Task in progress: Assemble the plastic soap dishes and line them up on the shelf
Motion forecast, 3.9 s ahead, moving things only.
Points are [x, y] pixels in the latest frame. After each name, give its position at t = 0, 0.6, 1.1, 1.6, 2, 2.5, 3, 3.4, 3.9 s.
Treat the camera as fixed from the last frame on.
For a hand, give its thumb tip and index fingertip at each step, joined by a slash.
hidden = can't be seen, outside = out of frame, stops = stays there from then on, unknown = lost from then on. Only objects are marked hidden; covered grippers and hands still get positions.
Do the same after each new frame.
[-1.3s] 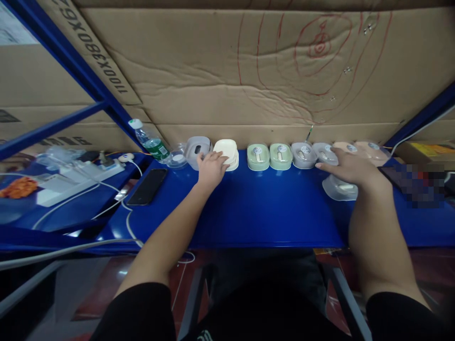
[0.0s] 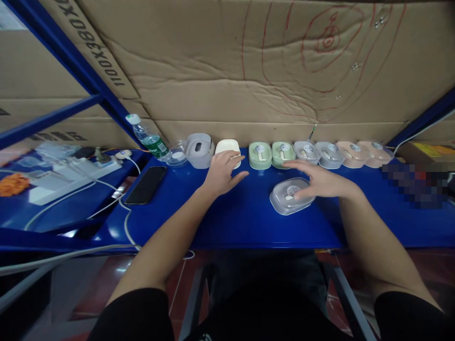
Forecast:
clear soap dish lid: [291, 193] [267, 182] [276, 172] [211, 152] [167, 139] [173, 150] stops
gray slotted soap dish insert: [292, 198] [268, 192] [268, 191] [268, 191] [268, 191] [268, 191] [266, 189] [266, 186] [265, 185]
left hand: [247, 173]/[245, 159] [257, 196]/[261, 175] [260, 190]/[265, 178] unknown
right hand: [289, 196]/[280, 167] [272, 201]/[265, 173] [294, 158]/[289, 159] [273, 183]/[271, 163] [272, 184]/[270, 165] [271, 189]/[267, 172] [274, 210]/[262, 176] [269, 204]/[262, 169] [269, 200]/[265, 169]

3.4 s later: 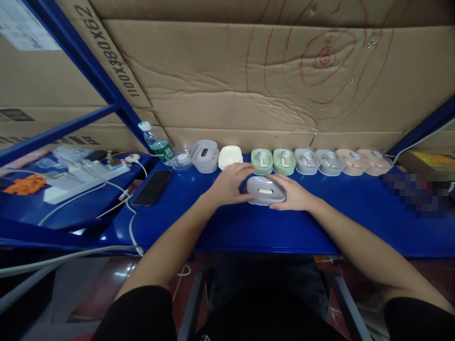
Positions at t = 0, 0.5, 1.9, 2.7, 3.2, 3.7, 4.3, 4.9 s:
gray slotted soap dish insert: [266, 190] [266, 190] [199, 143] [205, 149] stops
cream soap dish tray: hidden [268, 207] [264, 198] [263, 190] [273, 179] [262, 159] [228, 154] [228, 154]
clear soap dish lid: [262, 157] [262, 157] [262, 157] [262, 157] [262, 157] [261, 158] [261, 159] [264, 177]
green slotted soap dish insert: [262, 161] [262, 161] [262, 161] [262, 161] [262, 161] [261, 162] [261, 163] [264, 181]
left hand: [254, 196]/[254, 170] [260, 210]/[268, 179] [199, 154]/[188, 150] [224, 163]/[216, 149] [251, 184]/[255, 178] [248, 180]/[245, 178] [228, 166]/[226, 165] [226, 166]/[230, 166]
right hand: [269, 209]/[263, 175] [269, 204]/[265, 175] [274, 220]/[261, 185] [273, 208]/[265, 184] [296, 181]/[288, 180] [289, 170]/[282, 171] [264, 190]/[260, 168] [262, 197]/[261, 176]

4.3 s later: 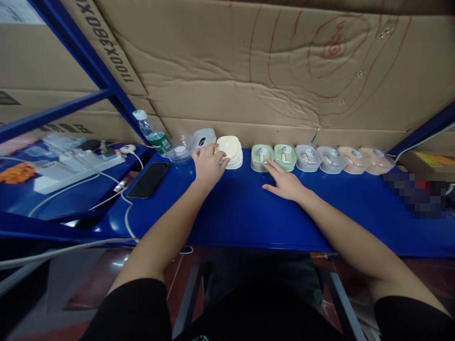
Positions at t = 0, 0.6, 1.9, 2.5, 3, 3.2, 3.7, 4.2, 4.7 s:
clear soap dish lid: [262, 154] [264, 173] [176, 130] [179, 145] stops
green slotted soap dish insert: [262, 158] [264, 177] [265, 178] [265, 178] [260, 178] [260, 177] [259, 184] [267, 177] [256, 164]
left hand: [228, 160]/[226, 159] [226, 161]/[230, 161] [170, 142]/[162, 136] [177, 147]/[170, 145] [252, 182]/[246, 157] [265, 197]/[265, 168] [263, 205]/[265, 171] [266, 185]/[267, 165] [252, 168]/[248, 181]
right hand: [263, 186]/[261, 164] [262, 193]/[261, 172] [271, 184]/[268, 173] [266, 195]/[263, 179] [266, 194]/[262, 189] [266, 193]/[262, 189] [267, 191]/[266, 193] [259, 196]/[265, 167] [272, 187]/[277, 161]

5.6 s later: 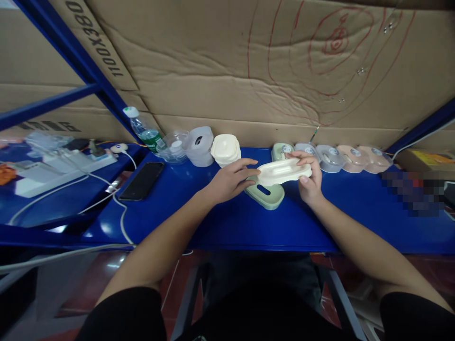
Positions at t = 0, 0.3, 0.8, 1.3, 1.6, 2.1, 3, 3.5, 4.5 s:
green slotted soap dish insert: [264, 191] [264, 191] [264, 191] [265, 182] [277, 176] [282, 176] [194, 133] stops
cream soap dish tray: [284, 171] [268, 158] [225, 147] stops
clear soap dish lid: [282, 151] [282, 151] [282, 151] [282, 151] [282, 151] [282, 151] [282, 151] [284, 153] [275, 171]
green slotted soap dish insert: [282, 153] [282, 153] [282, 153] [282, 153] [282, 153] [282, 153] [282, 153] [286, 158] [275, 175]
left hand: [254, 182]/[260, 174] [248, 176]/[252, 169] [224, 160]/[226, 152] [238, 168]/[237, 154] [252, 184]/[257, 166] [260, 193]/[270, 184] [192, 146]/[175, 136] [197, 149]/[186, 139] [220, 155]/[210, 143]
right hand: [300, 178]/[295, 166] [286, 176]/[295, 147] [265, 200]/[259, 178] [266, 200]/[262, 182] [295, 174]/[280, 178] [311, 153]/[279, 162] [281, 170]/[282, 165] [280, 172]/[284, 156] [273, 182]/[272, 167]

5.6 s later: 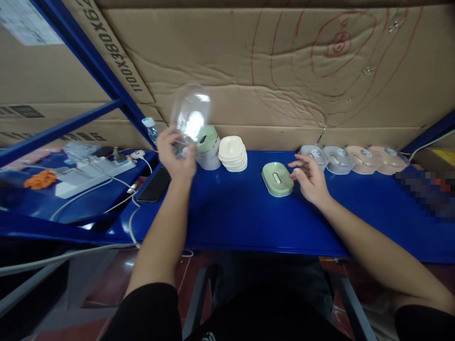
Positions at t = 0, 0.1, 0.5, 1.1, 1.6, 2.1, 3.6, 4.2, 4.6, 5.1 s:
clear soap dish lid: [191, 116] [167, 113] [179, 148] [184, 151] stops
green slotted soap dish insert: [277, 179] [277, 179] [277, 179] [276, 179] [271, 178] [271, 178] [185, 130] [203, 137] stops
left hand: [196, 144]/[185, 137] [175, 138]/[165, 134] [175, 149]/[165, 142] [172, 145]/[165, 142] [271, 200]/[266, 164] [269, 205]/[268, 165] [194, 142]/[181, 132] [207, 149]/[195, 140] stops
right hand: [293, 170]/[293, 156] [290, 172]/[290, 158] [286, 174]/[285, 161] [273, 195]/[274, 176] [271, 193]/[272, 184] [270, 194]/[272, 184] [272, 190]/[270, 172] [272, 194]/[267, 180] [272, 194]/[267, 180] [271, 208]/[265, 185]

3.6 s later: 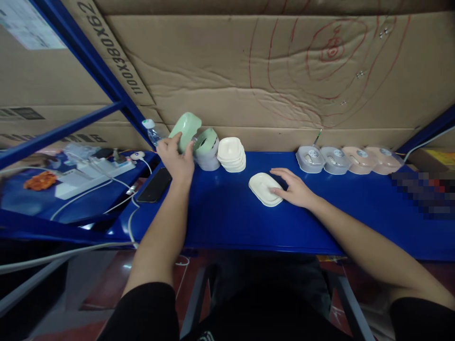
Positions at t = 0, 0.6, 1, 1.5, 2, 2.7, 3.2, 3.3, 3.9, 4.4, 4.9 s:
green slotted soap dish insert: [184, 132] [203, 138] stops
cream soap dish tray: [266, 189] [267, 188] [267, 188] [267, 189] [264, 179] [263, 151] [229, 146] stops
clear soap dish lid: [310, 156] [310, 156] [310, 156] [310, 156] [310, 156] [310, 156] [308, 155] [307, 155] [276, 166] [271, 169] [141, 127]
gray soap dish with slotted insert: [310, 160] [310, 160] [310, 160] [310, 160] [310, 160] [310, 160] [306, 159] [305, 159] [276, 170] [271, 178] [272, 179]
left hand: [194, 143]/[180, 134] [206, 150]/[195, 141] [207, 151]/[196, 139] [206, 149]/[195, 141] [244, 174]/[245, 165] [247, 171]/[246, 169] [230, 157]/[231, 155] [230, 157]/[231, 154] [237, 162]/[235, 157] [257, 180]/[260, 171] [156, 143]/[150, 144]
right hand: [270, 189]/[269, 172] [270, 194]/[266, 180] [270, 194]/[265, 180] [270, 208]/[264, 185] [272, 190]/[273, 187] [303, 158]/[289, 156] [291, 168]/[300, 151] [294, 168]/[306, 150] [278, 183]/[282, 165] [278, 182]/[278, 164] [279, 178]/[281, 159]

